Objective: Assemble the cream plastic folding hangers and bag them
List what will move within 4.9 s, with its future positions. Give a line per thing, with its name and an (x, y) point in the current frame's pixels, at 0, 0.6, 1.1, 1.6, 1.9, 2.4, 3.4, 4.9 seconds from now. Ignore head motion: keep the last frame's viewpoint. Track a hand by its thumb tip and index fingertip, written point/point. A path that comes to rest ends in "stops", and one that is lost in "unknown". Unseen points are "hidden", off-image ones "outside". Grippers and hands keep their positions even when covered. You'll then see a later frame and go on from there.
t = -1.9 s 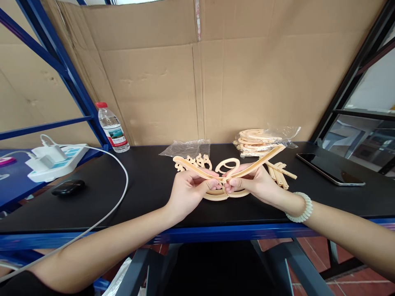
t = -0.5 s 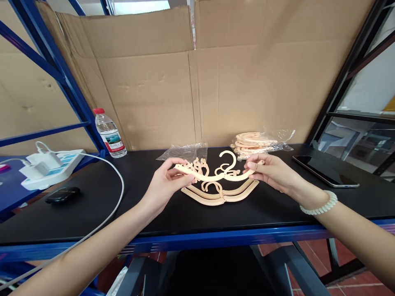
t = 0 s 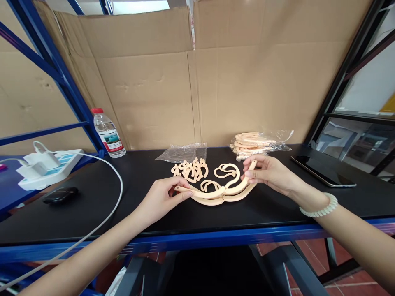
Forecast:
cream hanger hook: hidden hidden (223, 169) (223, 169) (223, 169) (223, 169) (223, 169) (213, 153)
cream hanger arm: (273, 174) (273, 174) (273, 174) (273, 174) (273, 174) (263, 166) (251, 156) (237, 159)
left hand: (193, 191)/(189, 193) (192, 196)/(190, 195) (203, 207)/(207, 195) (206, 207)/(212, 202) (206, 203)/(215, 199) (203, 210)/(211, 198) (204, 209)/(210, 199) (223, 176)/(223, 167)
right hand: (244, 174)/(246, 165) (241, 180)/(245, 179) (231, 181)/(236, 188) (229, 200)/(225, 184) (239, 205)/(232, 196) (255, 170)/(247, 167) (251, 164)/(249, 163) (220, 162)/(219, 163)

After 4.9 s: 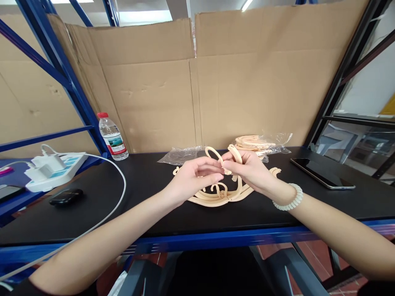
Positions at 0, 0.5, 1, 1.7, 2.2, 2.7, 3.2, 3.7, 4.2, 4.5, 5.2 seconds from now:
cream hanger hook: (215, 155) (215, 155) (207, 154) (212, 162) (209, 161) (214, 164) (214, 163) (215, 161) (213, 161) (214, 162) (217, 166)
cream hanger arm: (236, 160) (234, 162) (233, 162) (237, 169) (235, 170) (239, 169) (244, 166) (246, 165) (244, 165) (244, 166) (250, 167)
left hand: (224, 177)/(224, 169) (227, 174)/(228, 171) (216, 172)/(216, 173) (217, 182)/(216, 180) (215, 180)/(213, 181) (217, 182)/(217, 182) (218, 182)/(218, 182) (219, 181)/(219, 184) stops
right hand: (221, 164)/(220, 165) (222, 161)/(225, 168) (233, 160)/(227, 169) (227, 177)/(223, 179) (223, 178)/(223, 183) (228, 178)/(221, 182) (228, 179)/(220, 183) (231, 180)/(220, 186) (226, 179)/(218, 180) (227, 178)/(220, 181) (233, 179)/(233, 193)

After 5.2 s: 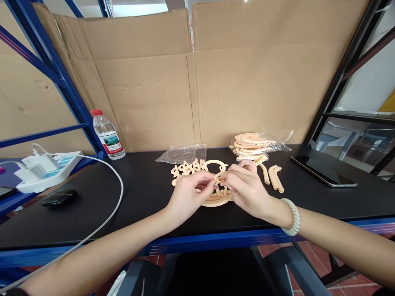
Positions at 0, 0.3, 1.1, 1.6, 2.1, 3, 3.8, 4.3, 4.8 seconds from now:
cream hanger hook: (216, 165) (216, 165) (216, 163) (206, 156) (206, 156) (198, 149) (207, 153) (209, 156) (210, 155)
cream hanger arm: (250, 166) (250, 166) (250, 166) (233, 169) (237, 168) (228, 155) (237, 154) (240, 154) (248, 160)
cream hanger arm: (265, 173) (265, 173) (265, 173) (265, 174) (265, 174) (210, 192) (205, 193) (211, 179) (214, 177)
left hand: (217, 183)/(219, 184) (215, 183)/(220, 184) (217, 181)/(222, 183) (218, 176)/(215, 176) (217, 177)/(214, 177) (212, 168)/(210, 167) (216, 175)/(218, 173) (210, 180)/(219, 165) (215, 182)/(218, 174)
right hand: (232, 179)/(232, 193) (231, 179)/(236, 192) (233, 180)/(237, 190) (243, 156)/(248, 158) (251, 157)/(251, 152) (221, 181)/(215, 174) (216, 176)/(218, 169) (224, 160)/(227, 162) (225, 165)/(226, 164)

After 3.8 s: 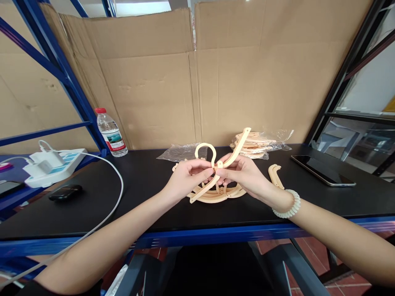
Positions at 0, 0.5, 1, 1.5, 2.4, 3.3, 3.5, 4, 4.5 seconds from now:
cream hanger hook: (207, 150) (210, 154) (210, 153) (232, 144) (251, 163) (243, 176) (248, 177) (240, 177) (239, 183)
cream hanger arm: (236, 152) (240, 152) (247, 157) (261, 159) (262, 170) (263, 175) (269, 177) (260, 180) (256, 179)
cream hanger arm: (205, 189) (211, 176) (214, 174) (207, 179) (203, 188) (215, 198) (202, 190) (188, 195) (192, 195)
left hand: (216, 171)/(218, 170) (210, 177)/(219, 162) (215, 179)/(218, 171) (203, 185)/(207, 181) (197, 184)/(187, 169) (211, 188)/(203, 177) (200, 186)/(191, 178) (216, 196)/(214, 193) (218, 198)/(215, 195)
right hand: (216, 173)/(218, 166) (224, 157)/(227, 159) (225, 163)/(226, 161) (238, 162)/(235, 160) (235, 186)/(237, 187) (236, 191)/(232, 193) (238, 191)/(234, 191) (230, 194)/(227, 192) (230, 198)/(229, 196)

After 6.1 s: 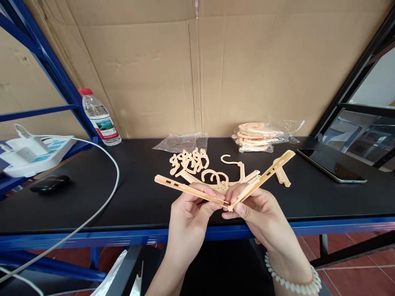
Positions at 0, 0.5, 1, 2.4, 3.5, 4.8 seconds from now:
stack of cream hangers: (221, 187) (221, 187) (221, 187) (221, 187) (221, 187) (224, 194)
cream hanger hook: (245, 185) (244, 183) (238, 177) (207, 203) (212, 173) (220, 177)
cream hanger arm: (264, 178) (263, 177) (264, 178) (243, 209) (234, 184) (235, 187)
cream hanger arm: (191, 191) (190, 195) (192, 189) (201, 215) (210, 187) (208, 192)
left hand: (220, 198)/(218, 198) (220, 198)/(220, 199) (223, 197)/(219, 194) (205, 208)/(196, 183) (209, 189)/(210, 188) (190, 191)/(201, 201)
right hand: (233, 203)/(232, 202) (229, 199)/(228, 199) (231, 196)/(229, 193) (251, 190)/(251, 177) (240, 183)/(233, 183) (241, 193)/(243, 200)

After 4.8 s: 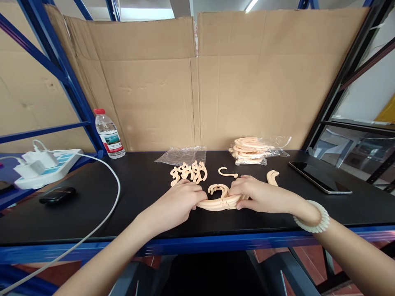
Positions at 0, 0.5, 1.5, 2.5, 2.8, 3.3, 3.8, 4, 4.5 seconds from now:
cream hanger arm: (206, 202) (202, 200) (199, 194) hidden hidden hidden hidden hidden hidden
cream hanger hook: (226, 173) (226, 173) (223, 171) (212, 173) (211, 174) (203, 185) (193, 187) (199, 187) (200, 188)
cream hanger arm: (273, 177) (273, 177) (273, 177) (273, 177) (273, 179) (250, 172) (263, 160) (256, 177) (250, 176)
cream hanger arm: (270, 178) (270, 178) (270, 178) (270, 178) (270, 184) (247, 174) (255, 177) hidden hidden
left hand: (190, 201)/(200, 211) (192, 196)/(203, 205) (196, 164)/(198, 158) (207, 167)/(208, 172) (206, 168)/(206, 174) (196, 181)/(197, 186) (187, 185)/(187, 186) (192, 185)/(193, 185) (192, 183)/(198, 187)
right hand: (237, 203)/(239, 210) (236, 207)/(236, 208) (227, 175)/(229, 174) (243, 165)/(238, 162) (265, 180)/(270, 181) (258, 178)/(255, 180) (256, 159)/(254, 161) (253, 172)/(247, 169) (252, 176)/(244, 174)

